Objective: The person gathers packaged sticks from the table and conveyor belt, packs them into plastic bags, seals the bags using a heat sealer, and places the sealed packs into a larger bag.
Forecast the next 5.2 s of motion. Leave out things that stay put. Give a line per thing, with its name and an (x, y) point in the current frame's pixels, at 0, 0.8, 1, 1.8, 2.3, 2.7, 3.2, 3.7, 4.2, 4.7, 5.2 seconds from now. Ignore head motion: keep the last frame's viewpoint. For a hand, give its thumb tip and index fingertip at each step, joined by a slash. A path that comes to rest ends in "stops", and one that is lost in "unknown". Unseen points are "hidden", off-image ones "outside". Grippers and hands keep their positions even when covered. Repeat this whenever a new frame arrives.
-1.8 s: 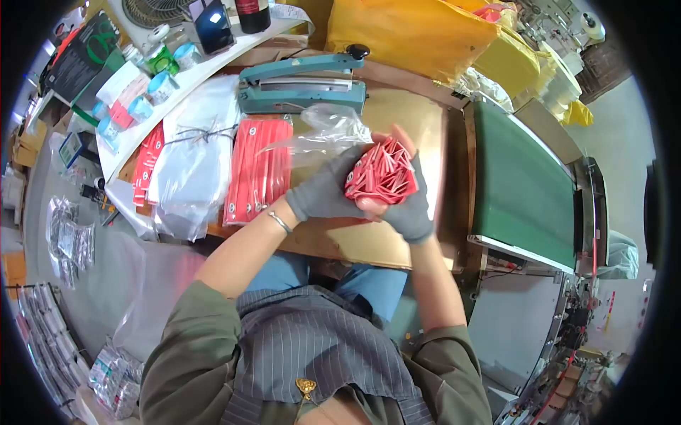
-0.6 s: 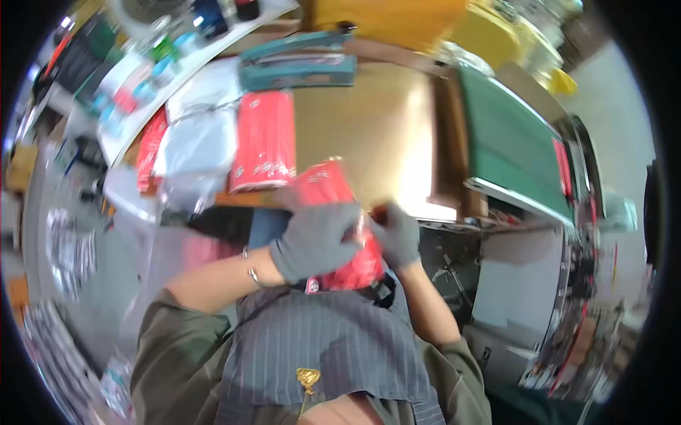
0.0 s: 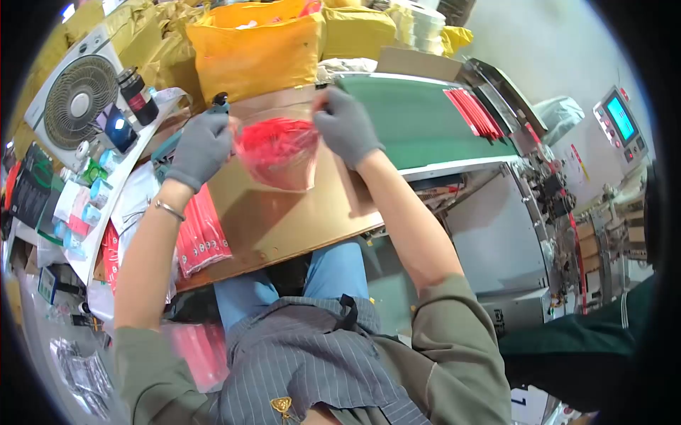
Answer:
bundle of red packaged sticks: (277, 149) (204, 185) (203, 201) (187, 172) (155, 200) (108, 323) (78, 380) (132, 386) (128, 368) hidden hidden
small clear plastic bag: (279, 159) (202, 183) (207, 195) (194, 176) (166, 200) (122, 313) (89, 366) (146, 377) hidden hidden hidden
sealed pack of red sticks: (200, 232) (200, 232) (200, 232) (200, 232) (185, 234) (169, 237) (79, 357) (138, 380) (128, 366) hidden hidden
small clear plastic bag: hidden hidden hidden hidden hidden hidden hidden hidden hidden (156, 251) (229, 227)
teal heat sealer: (176, 147) (176, 147) (176, 147) (188, 146) (198, 144) stops
large translucent plastic bag: (197, 354) (197, 354) (197, 354) (197, 354) (197, 354) (197, 354) (179, 388) (174, 364) (153, 358) stops
left hand: (235, 137)/(237, 142) (191, 156)/(187, 126) (209, 190)/(205, 185) (189, 160)/(194, 168) (155, 188)/(157, 190) (118, 309)/(115, 305) (136, 406)/(128, 411) (138, 409)/(156, 416) (109, 407)/(108, 407) (139, 245)/(139, 247) (209, 232)/(211, 229)
right hand: (314, 115)/(313, 113) (223, 120)/(231, 127) (212, 118)/(226, 111) (218, 107)/(225, 109) (206, 183)/(222, 154) (166, 225)/(167, 209) (66, 340)/(73, 343) (141, 373)/(142, 372) (124, 317)/(107, 300) (258, 256)/(252, 244) (257, 197)/(264, 201)

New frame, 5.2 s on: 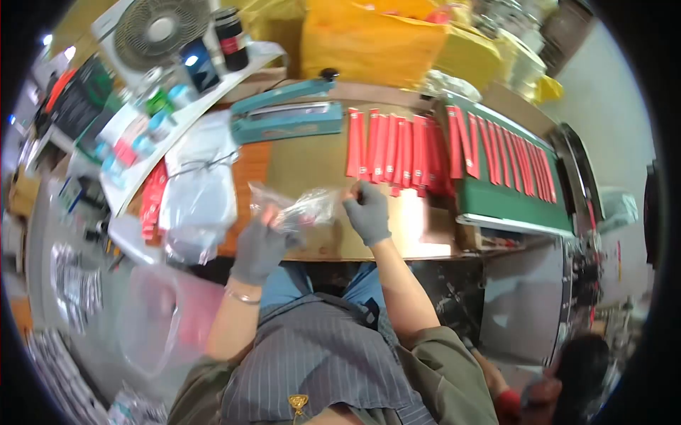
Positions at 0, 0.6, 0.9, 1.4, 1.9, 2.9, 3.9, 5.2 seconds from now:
bundle of red packaged sticks: (397, 151) (397, 151) (397, 151) (397, 154) (361, 166) (326, 279) (360, 161) (310, 189)
small clear plastic bag: (298, 209) (246, 194) (253, 186) (319, 161) (319, 161) (274, 193) (356, 164) (311, 182)
left hand: (288, 217)/(288, 213) (305, 191)/(294, 174) (313, 188)/(301, 168) (393, 137)/(368, 127) (365, 141)/(355, 146) (322, 208)/(325, 188) (345, 153)/(341, 150) (302, 161)/(299, 159)
right hand: (344, 194)/(351, 200) (354, 232)/(372, 205) (502, 155)/(523, 152) (411, 141)/(436, 129) (372, 140)/(367, 149) (334, 223)/(320, 209) (419, 165)/(425, 160) (332, 68)/(346, 68)

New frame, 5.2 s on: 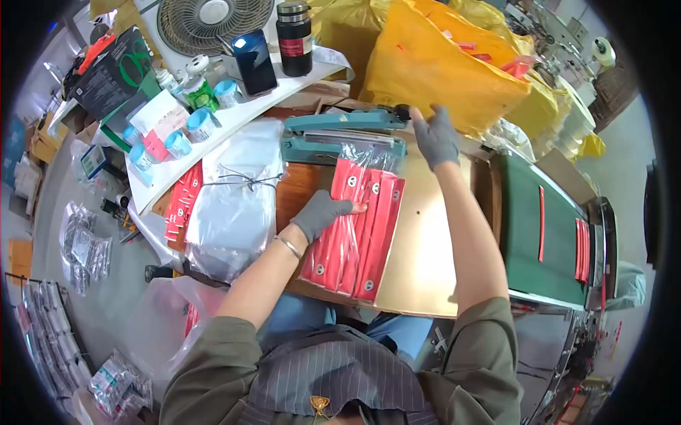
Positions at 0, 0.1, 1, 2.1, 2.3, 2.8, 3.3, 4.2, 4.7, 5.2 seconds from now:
bundle of red packaged sticks: (356, 229) (352, 215) (331, 202) (310, 216) stops
small clear plastic bag: (358, 220) (354, 209) (331, 199) (310, 216) stops
small clear plastic bag: hidden hidden hidden (364, 288) (373, 319) (345, 213) (344, 209) (341, 203) (341, 206) (345, 206)
left hand: (358, 208)/(354, 200) (353, 189)/(351, 186) (332, 178)/(330, 175) (339, 302)/(344, 290) (324, 302)/(366, 292) (383, 212)/(364, 193) stops
right hand: (412, 111)/(425, 112) (389, 91)/(405, 90) (388, 176)/(410, 156) (381, 267)/(378, 269) (386, 279)/(387, 272) (400, 288)/(422, 269) stops

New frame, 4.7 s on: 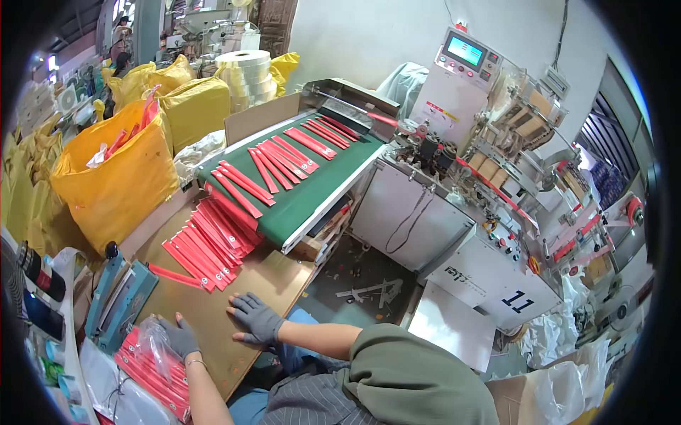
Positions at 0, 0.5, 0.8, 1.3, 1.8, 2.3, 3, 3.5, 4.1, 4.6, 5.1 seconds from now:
bundle of red packaged sticks: (208, 246) (208, 246) (208, 246) (205, 253) (193, 272) (205, 266) (197, 277) (177, 300) (263, 378) (271, 378) (242, 332)
small clear plastic bag: (155, 342) (158, 339) (156, 346) (154, 343) (156, 311) (156, 311) (156, 311) (156, 311) (178, 317) (203, 322) (227, 329)
left hand: (176, 315)/(156, 315) (176, 315)/(156, 316) (177, 315)/(158, 318) (177, 314)/(158, 315) (181, 283)/(165, 286) (188, 285)/(167, 282) (164, 265)/(170, 270) (182, 328)/(141, 298) (202, 382)/(214, 363) (213, 388)/(210, 385) (209, 345)/(203, 353)
right hand: (237, 336)/(231, 307) (237, 336)/(231, 307) (235, 336)/(229, 307) (194, 253)/(202, 216) (207, 206)/(211, 198) (294, 156)/(304, 145) (172, 266)/(182, 256) (181, 325)/(153, 268) (201, 376)/(181, 369) (210, 344)/(197, 353) (225, 316)/(222, 309)

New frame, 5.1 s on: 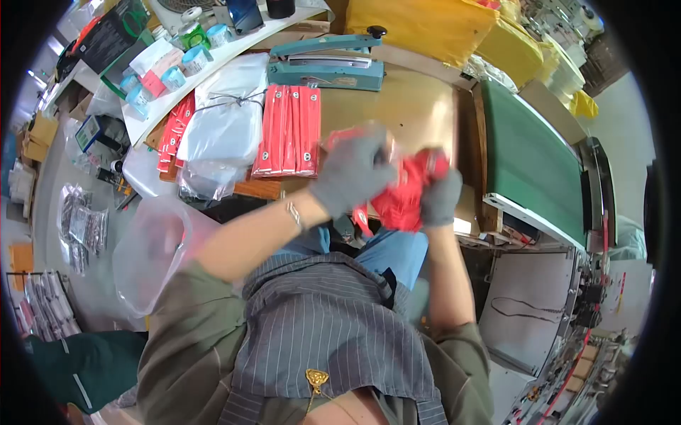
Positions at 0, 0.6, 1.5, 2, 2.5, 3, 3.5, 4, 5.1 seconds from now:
bundle of red packaged sticks: (288, 131) (288, 131) (288, 131) (288, 131) (288, 131) (297, 126) (170, 194) (183, 257) hidden
small clear plastic bag: (288, 131) (288, 131) (288, 131) (288, 131) (288, 131) (297, 126) (170, 194) (183, 257) hidden
bundle of red packaged sticks: (399, 191) (417, 111) (347, 108) (318, 100) (319, 107) (212, 146) (153, 206) (177, 261) hidden
small clear plastic bag: (388, 175) (414, 116) (354, 118) (323, 115) (321, 121) (236, 147) (191, 177) (195, 255) hidden
large translucent plastic bag: (160, 253) (160, 253) (160, 253) (160, 253) (160, 253) (160, 253) (160, 253) (169, 276) (172, 243)
left hand: (394, 158)/(377, 155) (383, 53)/(381, 58) (360, 96)/(356, 81) (314, 75)/(311, 83) (317, 83)/(304, 92) (209, 149)/(200, 134) (137, 254)/(133, 248) (136, 313)/(142, 312) (145, 60)/(131, 69)
right hand: (421, 165)/(425, 159) (473, 97)/(469, 93) (390, 37)/(400, 47) (356, 20)/(368, 20) (368, 38)/(375, 43) (287, 119)/(302, 103) (162, 201)/(164, 176) (180, 240)/(163, 239) (327, 185)/(338, 165)

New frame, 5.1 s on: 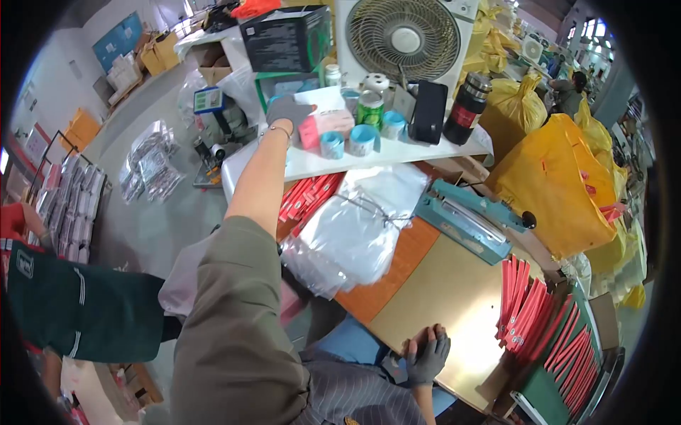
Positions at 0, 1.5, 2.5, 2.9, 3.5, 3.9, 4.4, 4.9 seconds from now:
white tissue: (319, 101) hidden hidden hidden hidden outside hidden hidden

